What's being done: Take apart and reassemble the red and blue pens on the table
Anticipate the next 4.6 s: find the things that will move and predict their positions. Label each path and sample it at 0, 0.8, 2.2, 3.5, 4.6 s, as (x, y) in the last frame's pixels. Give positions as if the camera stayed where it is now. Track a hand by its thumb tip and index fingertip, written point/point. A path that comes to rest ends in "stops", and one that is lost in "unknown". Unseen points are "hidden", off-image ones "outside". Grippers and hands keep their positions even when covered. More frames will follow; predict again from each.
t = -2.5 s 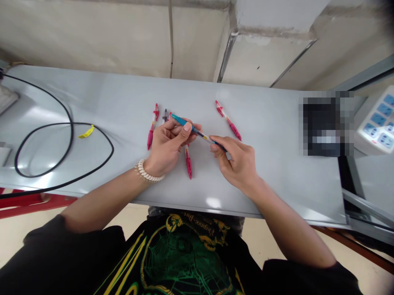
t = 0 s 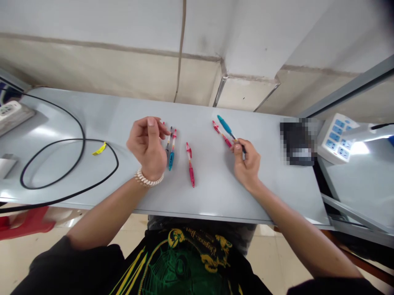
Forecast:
blue pen: (233, 136) (168, 143) (173, 139) stops
red pen: (190, 165) hidden (200, 144) (222, 146) (206, 150)
left hand: (154, 117)/(159, 124) (141, 109)/(148, 127) (191, 131)/(188, 126) (207, 152)/(204, 152) (197, 137)/(197, 139)
right hand: (236, 144)/(231, 144) (170, 153)/(167, 148) (208, 160)/(208, 159) (231, 141)/(228, 141) (207, 156)/(204, 159)

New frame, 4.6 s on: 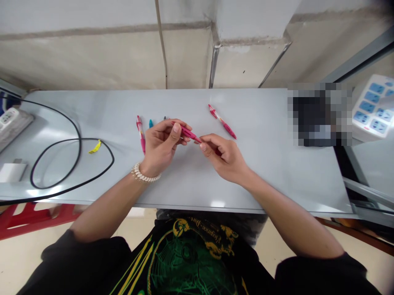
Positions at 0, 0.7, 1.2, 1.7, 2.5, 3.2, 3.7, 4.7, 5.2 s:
red pen: (196, 138) (200, 142) (209, 134) (216, 131) (211, 133) (201, 133) (196, 137) (189, 133) (188, 127)
left hand: (183, 124)/(186, 127) (186, 130)/(191, 134) (191, 131)/(189, 133) (196, 138)/(192, 136) (197, 140)/(190, 138) (188, 128)/(184, 125) (185, 124)/(187, 131) (174, 113)/(176, 122) (173, 113)/(175, 121)
right hand: (199, 145)/(198, 148) (202, 142)/(198, 154) (213, 134)/(211, 132) (232, 123)/(220, 126) (238, 120)/(225, 132) (222, 125)/(212, 134) (201, 140)/(205, 156) (205, 148)/(198, 142) (214, 134)/(196, 141)

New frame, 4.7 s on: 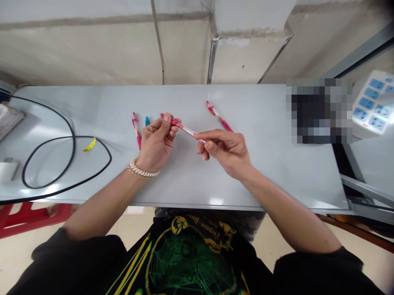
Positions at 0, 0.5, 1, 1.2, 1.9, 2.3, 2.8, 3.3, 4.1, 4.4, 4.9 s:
red pen: (187, 130) (185, 124) (189, 129) (187, 130) (189, 130) (189, 132) (189, 134) (191, 138) stops
left hand: (171, 109)/(173, 118) (169, 109)/(171, 118) (174, 112)/(175, 121) (173, 110)/(173, 121) (175, 112)/(175, 122) (175, 113)/(175, 122) (177, 115)/(177, 123) (182, 117)/(179, 125) stops
right hand: (202, 146)/(195, 139) (211, 130)/(193, 138) (199, 141)/(193, 134) (198, 139)/(191, 133) (199, 139)/(194, 136) (198, 141)/(194, 138) (197, 142)/(195, 142) (197, 145)/(195, 147) stops

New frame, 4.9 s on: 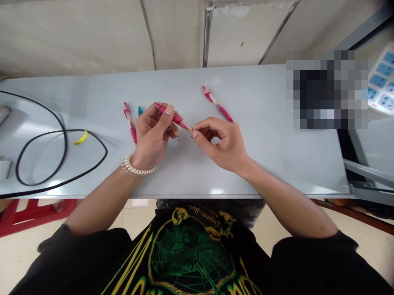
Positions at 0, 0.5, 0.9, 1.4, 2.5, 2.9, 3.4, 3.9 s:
red pen: (186, 127) (186, 128) (186, 127) (188, 124) (187, 121) (185, 121) (186, 123) (188, 118)
right hand: (192, 134)/(192, 138) (192, 134)/(192, 138) (191, 133)/(193, 138) (192, 128)/(189, 132) (191, 132)/(190, 120) (194, 130)/(190, 129) (197, 129)/(189, 131) (199, 117)/(196, 119)

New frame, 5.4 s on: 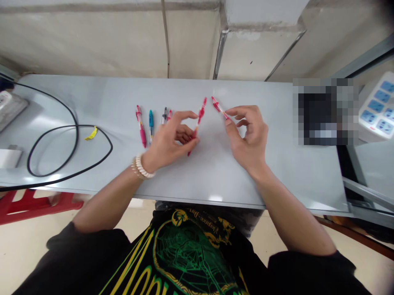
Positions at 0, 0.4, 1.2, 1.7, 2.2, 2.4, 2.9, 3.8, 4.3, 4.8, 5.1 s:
red pen: (197, 127) (147, 116) (157, 119) stops
red pen: (225, 115) (223, 115) (188, 127) (194, 127) (196, 129) (195, 123) (196, 126) (198, 128) (198, 129) stops
left hand: (200, 143)/(198, 118) (152, 117)/(156, 115) (184, 115)/(187, 111) (182, 112)/(186, 117) (184, 113)/(188, 124) (183, 110)/(184, 116) (183, 110)/(186, 117) (184, 112)/(187, 119) (189, 114)/(191, 122) (190, 116)/(193, 124) (192, 118)/(194, 123)
right hand: (226, 122)/(224, 115) (228, 130)/(221, 127) (201, 145)/(197, 136) (206, 137)/(196, 133) (209, 139)/(196, 131) (206, 133)/(201, 127) (210, 132)/(201, 136) (208, 137)/(200, 137) (208, 138)/(196, 128) (204, 138)/(198, 133) (205, 138)/(198, 135)

